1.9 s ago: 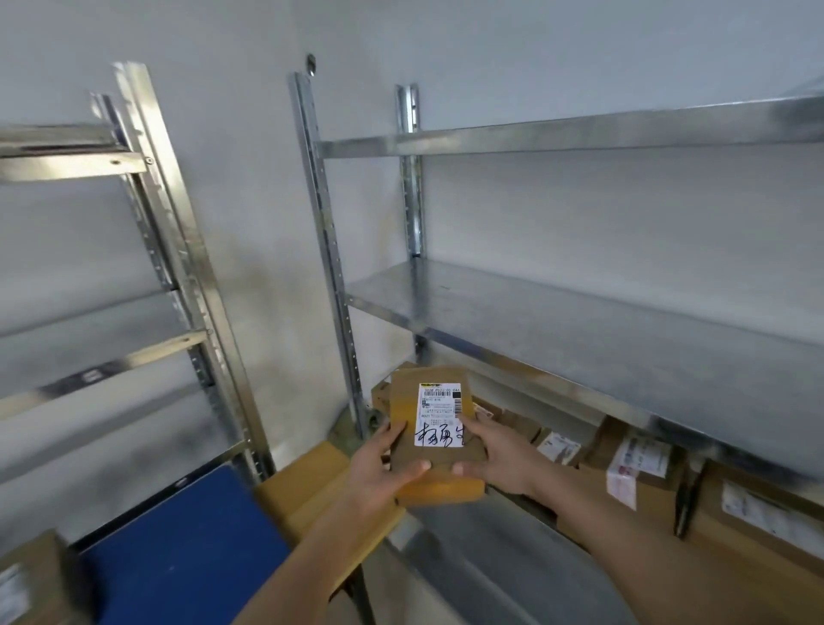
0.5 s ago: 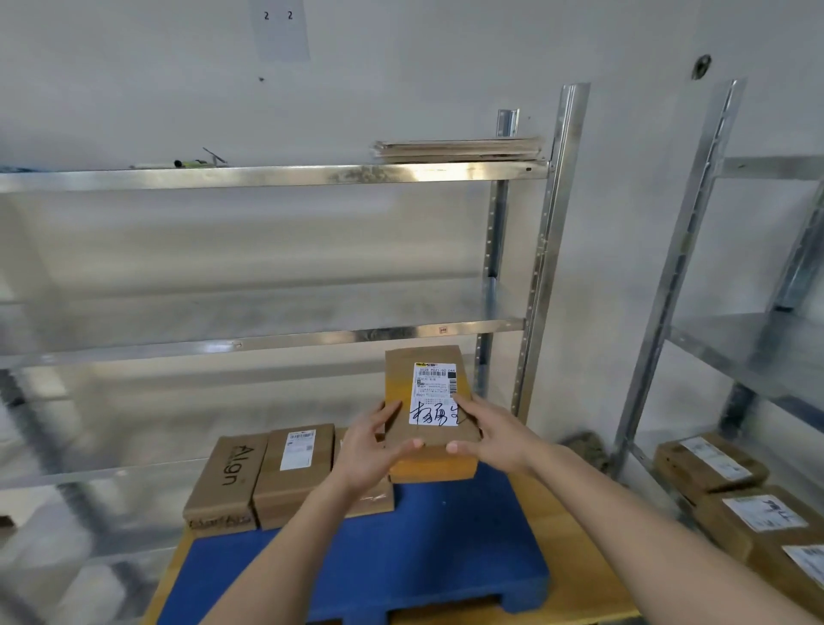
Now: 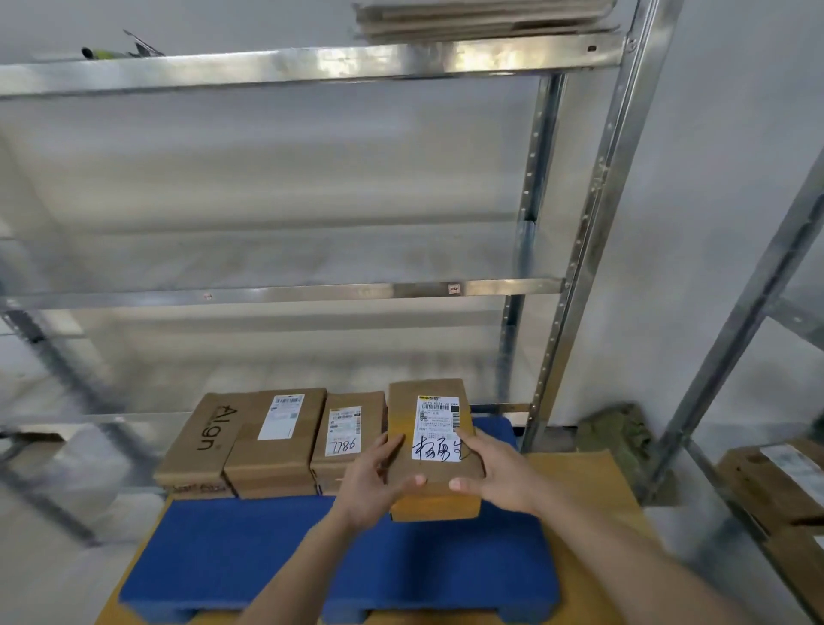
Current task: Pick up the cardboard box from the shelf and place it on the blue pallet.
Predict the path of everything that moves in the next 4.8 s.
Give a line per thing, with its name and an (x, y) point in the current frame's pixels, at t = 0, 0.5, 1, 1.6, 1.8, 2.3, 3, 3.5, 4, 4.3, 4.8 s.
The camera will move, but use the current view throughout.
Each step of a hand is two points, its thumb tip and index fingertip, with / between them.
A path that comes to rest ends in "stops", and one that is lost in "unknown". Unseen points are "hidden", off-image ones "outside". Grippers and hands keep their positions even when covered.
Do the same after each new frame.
cardboard box with yellow tape: (434, 445) (425, 470) (422, 460) (416, 440) (417, 437) (416, 433) (418, 441) stops
left hand: (427, 481)/(400, 433) (417, 503)/(397, 463) (412, 492)/(393, 452) (392, 479)/(385, 453) (389, 478)/(384, 454) (390, 480)/(384, 454) (447, 421)/(439, 395) (791, 588)/(770, 492) unknown
right hand: (450, 487)/(449, 426) (437, 511)/(443, 457) (434, 499)/(442, 449) (430, 476)/(436, 429) (430, 471)/(437, 426) (428, 469)/(435, 423) (511, 439)/(523, 395) outside unknown

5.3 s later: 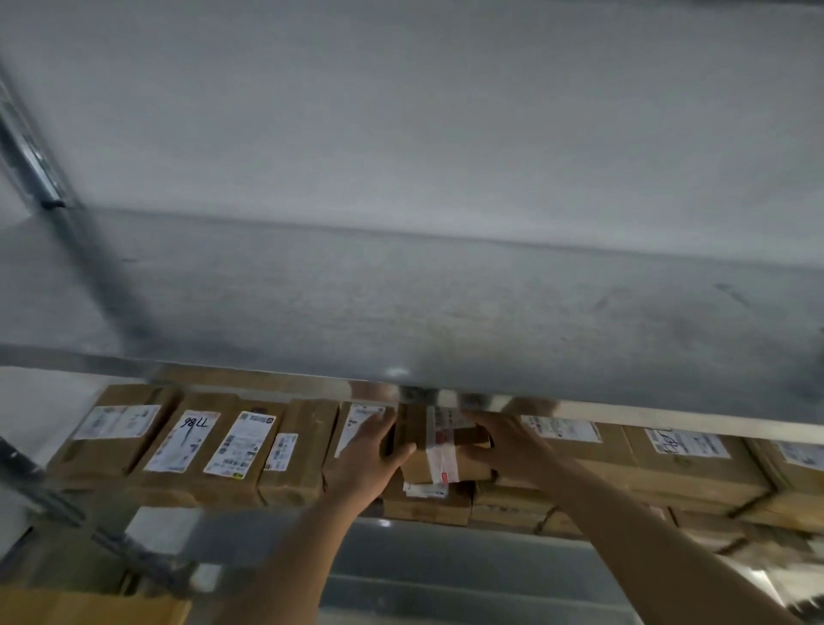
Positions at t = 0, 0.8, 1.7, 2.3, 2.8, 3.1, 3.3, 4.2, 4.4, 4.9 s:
cardboard box with white and red tape: (442, 445) (444, 446) outside hidden hidden hidden hidden outside outside outside
left hand: (418, 441)/(400, 407) (435, 441)/(425, 411) outside unknown
right hand: (467, 450)/(464, 421) (463, 446)/(465, 421) outside/(234, 565) unknown

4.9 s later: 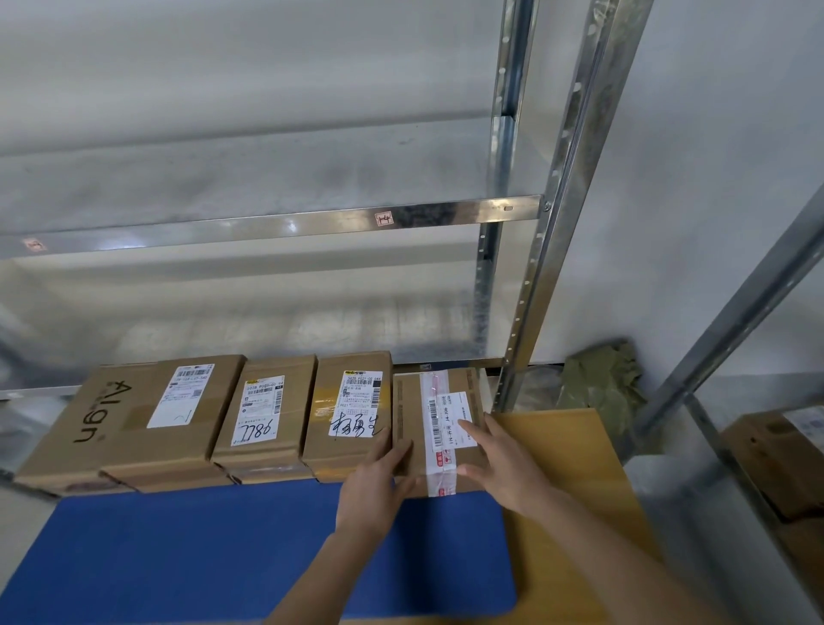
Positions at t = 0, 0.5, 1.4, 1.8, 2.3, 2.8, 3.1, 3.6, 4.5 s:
cardboard box with white and red tape: (439, 429) (438, 414) (435, 405) (441, 414) stops
left hand: (415, 472)/(406, 433) (405, 466)/(403, 432) (409, 470)/(403, 432) (413, 463)/(408, 421) (507, 422)/(502, 371) outside unknown
right hand: (458, 466)/(461, 413) (457, 447)/(460, 398) (456, 436)/(459, 390) (487, 436)/(486, 383) (649, 438)/(665, 373) unknown

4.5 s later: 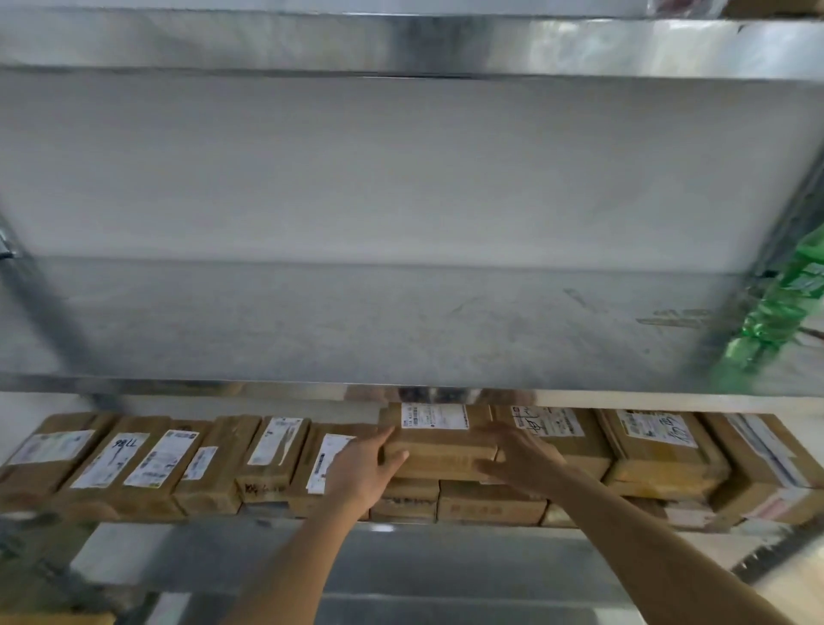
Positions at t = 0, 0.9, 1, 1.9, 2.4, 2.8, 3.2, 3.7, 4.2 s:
wide cardboard box with printed label: (438, 438) (436, 440) (436, 438) (390, 485) outside hidden hidden hidden hidden
left hand: (407, 448)/(392, 420) (415, 432)/(402, 405) (415, 433)/(403, 405) (373, 527)/(344, 484) outside unknown
right hand: (473, 463)/(470, 430) (460, 444)/(467, 418) (460, 445)/(467, 418) (435, 516)/(423, 471) outside unknown

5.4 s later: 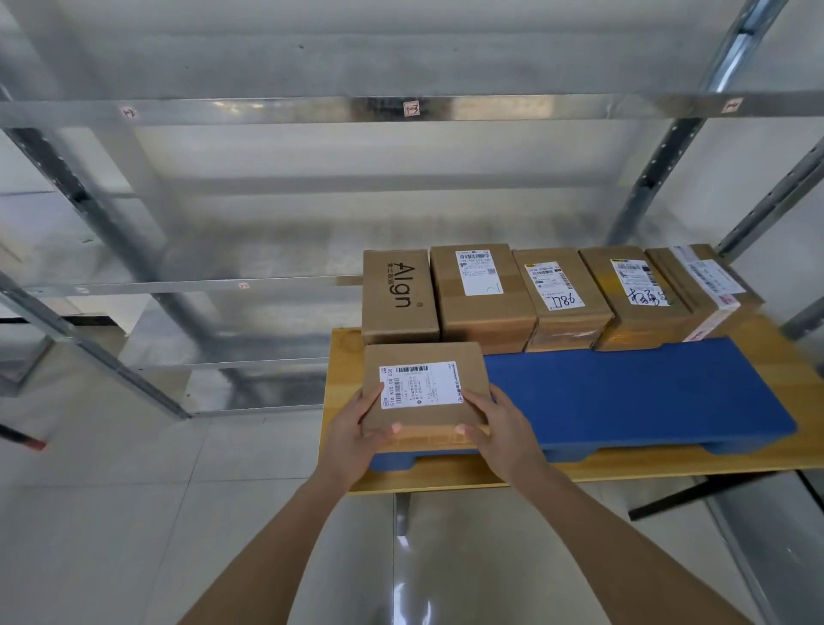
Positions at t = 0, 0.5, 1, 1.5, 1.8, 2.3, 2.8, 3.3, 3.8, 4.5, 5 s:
wide cardboard box with printed label: (425, 394) (425, 388) (426, 388) (427, 387) (427, 386) (454, 390) stops
left hand: (397, 425)/(384, 384) (398, 416)/(383, 375) (399, 416)/(383, 376) (399, 415)/(383, 377) (399, 415)/(382, 377) (423, 367)/(400, 321) (739, 322)/(694, 219) unknown
right hand: (459, 423)/(465, 386) (459, 414)/(465, 377) (458, 415)/(464, 375) (460, 414)/(462, 379) (459, 416)/(462, 379) (532, 392)/(534, 342) outside unknown

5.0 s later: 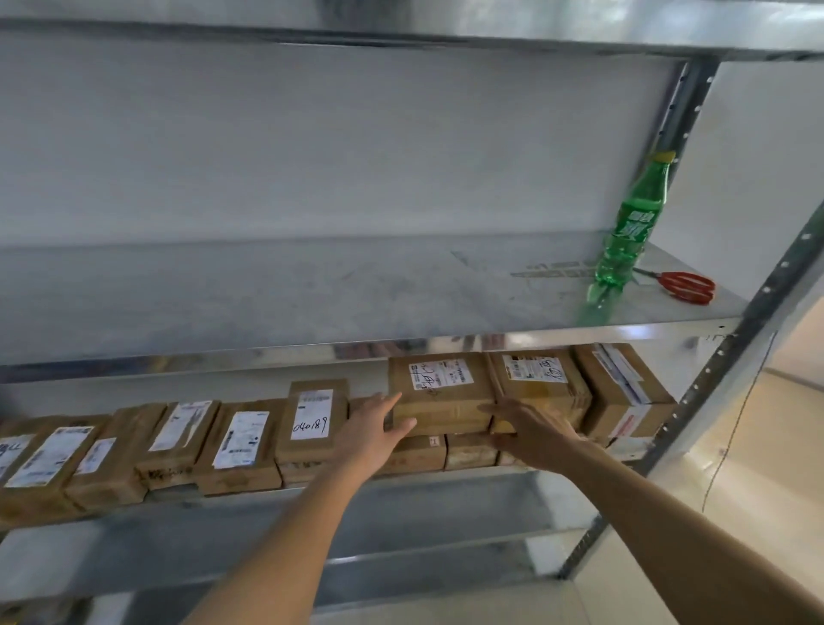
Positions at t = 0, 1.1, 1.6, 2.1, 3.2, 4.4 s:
wide cardboard box with scribbled label: (442, 390) (440, 391) (404, 399) (400, 400) outside hidden
left hand: (416, 416)/(400, 387) (421, 396)/(400, 377) (387, 411)/(366, 389) (390, 415)/(362, 390) unknown
right hand: (482, 434)/(479, 401) (476, 405)/(471, 377) (431, 416)/(431, 385) (428, 419)/(429, 384) outside unknown

